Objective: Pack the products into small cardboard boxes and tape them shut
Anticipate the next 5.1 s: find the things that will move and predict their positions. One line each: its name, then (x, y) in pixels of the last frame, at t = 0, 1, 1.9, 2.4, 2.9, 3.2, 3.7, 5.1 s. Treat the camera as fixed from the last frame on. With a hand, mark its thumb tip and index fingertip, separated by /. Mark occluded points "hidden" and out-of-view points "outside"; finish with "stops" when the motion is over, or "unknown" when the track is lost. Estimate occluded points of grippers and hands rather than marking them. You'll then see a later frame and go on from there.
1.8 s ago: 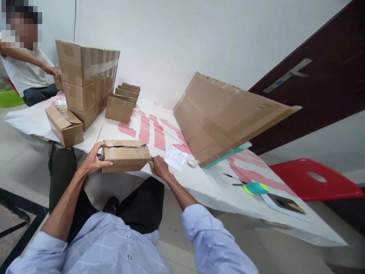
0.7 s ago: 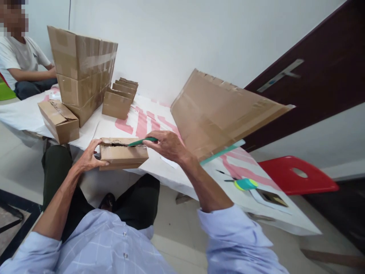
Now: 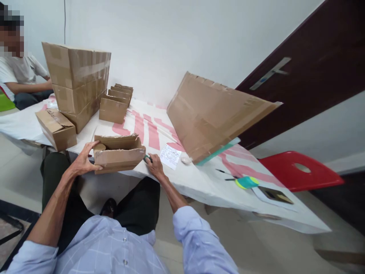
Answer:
small cardboard box: (118, 155) (116, 154) (121, 161) (113, 150) (115, 148) (118, 147) (121, 152) (117, 156)
yellow snack box: hidden (125, 159) (125, 159) (125, 159) (125, 159) (125, 159) (125, 159) (120, 142)
left hand: (102, 167)/(100, 142) (100, 171)/(97, 143) (102, 173)/(104, 148) (95, 161)/(91, 138) (90, 156)/(90, 133) (93, 157)/(91, 133) (99, 166)/(94, 140) (102, 162)/(100, 133)
right hand: (148, 153)/(147, 154) (136, 135)/(136, 132) (134, 135)/(137, 139) (186, 151)/(188, 156) (201, 156)/(197, 157) (191, 153)/(188, 154) (185, 161)/(183, 159) (128, 143)/(124, 135)

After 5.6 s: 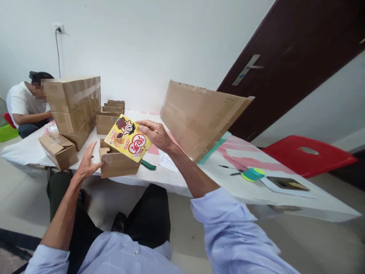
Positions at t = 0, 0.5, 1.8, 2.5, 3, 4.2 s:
small cardboard box: (119, 162) (119, 162) (119, 162) (119, 162) (125, 156) (109, 138)
yellow snack box: (129, 139) (117, 147) (115, 132) (109, 108) (104, 132) (114, 120)
left hand: (104, 162)/(98, 141) (110, 147)/(107, 142) (111, 137)/(107, 136) (103, 121)/(96, 113) (102, 140)/(96, 137) (114, 145)/(111, 148)
right hand: (138, 127)/(133, 126) (127, 126)/(124, 122) (123, 128)/(120, 126) (129, 131)/(128, 123) (135, 160)/(134, 153) (119, 142)/(121, 133)

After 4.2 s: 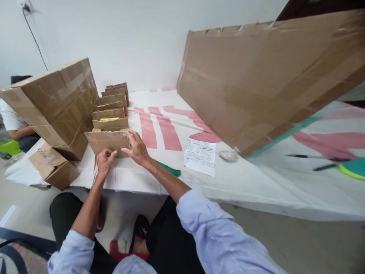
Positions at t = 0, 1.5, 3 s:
small cardboard box: (109, 142) (108, 119) (108, 119)
green utility knife: (169, 170) (165, 160) (157, 165)
left hand: (116, 152)/(114, 156) (126, 143)/(124, 141) unknown
right hand: (123, 147)/(122, 134) (157, 162)/(154, 159) (158, 165)/(155, 161)

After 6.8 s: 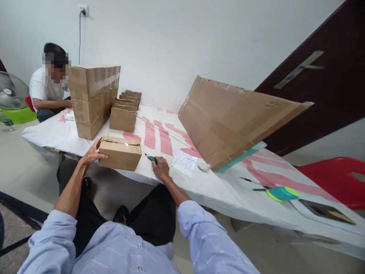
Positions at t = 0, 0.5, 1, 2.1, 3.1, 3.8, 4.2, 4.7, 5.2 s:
small cardboard box: (120, 153) (120, 154) (131, 154) (125, 161) (133, 157) (127, 161) (126, 162) (132, 160) (133, 160)
green utility knife: (152, 159) (163, 166) hidden (155, 160) (156, 158) (136, 148) (135, 148) (130, 145) (158, 147)
left hand: (109, 157)/(104, 137) (108, 164)/(106, 142) (123, 169)/(115, 139) (105, 172)/(97, 155) (108, 167)/(106, 148) (111, 171)/(110, 150) stops
right hand: (154, 162)/(152, 159) (142, 151)/(140, 146) (157, 157)/(152, 153) (156, 163)/(154, 160) (162, 160)/(159, 163) (137, 149)/(137, 152) (135, 150)/(136, 151) (131, 146)/(136, 146) (159, 147)/(162, 148)

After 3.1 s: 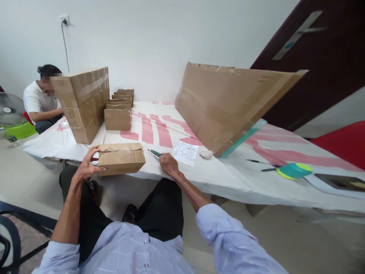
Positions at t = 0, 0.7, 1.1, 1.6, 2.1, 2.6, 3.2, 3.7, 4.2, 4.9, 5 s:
green utility knife: (156, 154) (130, 147) (129, 148) (124, 146) (153, 143) (159, 141) hidden hidden hidden (158, 150) (158, 150)
left hand: (106, 170)/(103, 152) (109, 174)/(106, 153) (109, 174)/(106, 153) (109, 171)/(106, 151) (110, 172)/(108, 153) (108, 172)/(106, 150) (108, 170)/(107, 147) (110, 169)/(108, 147) (109, 167)/(108, 147) (110, 162)/(106, 145) (111, 161)/(107, 144)
right hand: (162, 155)/(159, 158) (131, 149)/(131, 151) (129, 149)/(131, 150) (125, 147)/(130, 145) (154, 144)/(157, 143) (162, 145)/(161, 146) (129, 151)/(126, 149) (129, 153)/(126, 153) (129, 150)/(127, 153) (135, 157)/(135, 162) (138, 157)/(137, 162)

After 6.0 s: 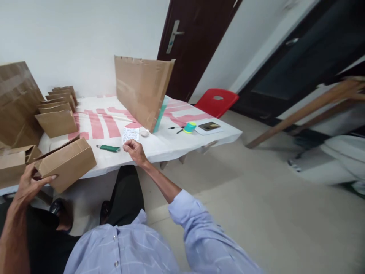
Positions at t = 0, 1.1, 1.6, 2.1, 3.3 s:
crumpled ball of clear tape: (144, 132) (145, 131) (146, 132) (122, 147) (110, 179)
left hand: (57, 173)/(46, 166) (59, 169)/(41, 168) (58, 170)/(40, 157) unknown
right hand: (124, 145)/(126, 147) (146, 133)/(148, 131) (146, 133)/(150, 131) (123, 150)/(128, 146) (112, 172)/(116, 171)

